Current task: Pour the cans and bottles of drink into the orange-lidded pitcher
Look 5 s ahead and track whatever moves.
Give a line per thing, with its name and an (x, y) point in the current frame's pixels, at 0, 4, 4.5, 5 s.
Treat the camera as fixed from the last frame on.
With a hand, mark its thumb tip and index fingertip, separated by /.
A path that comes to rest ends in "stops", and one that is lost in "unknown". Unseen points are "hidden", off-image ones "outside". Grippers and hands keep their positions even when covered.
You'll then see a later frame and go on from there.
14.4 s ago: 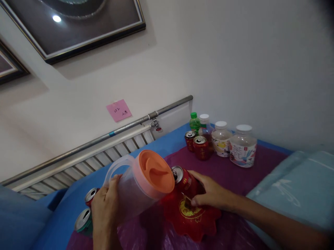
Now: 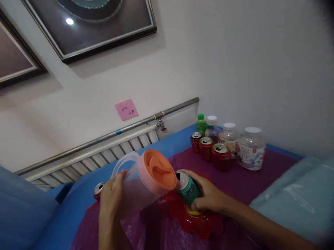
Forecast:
clear pitcher with orange lid: (146, 185) (138, 193) stops
green drink can: (188, 189) (185, 196) stops
left hand: (121, 171)/(127, 173) (115, 176)/(114, 183) unknown
right hand: (193, 204)/(177, 171) (189, 218)/(172, 179) stops

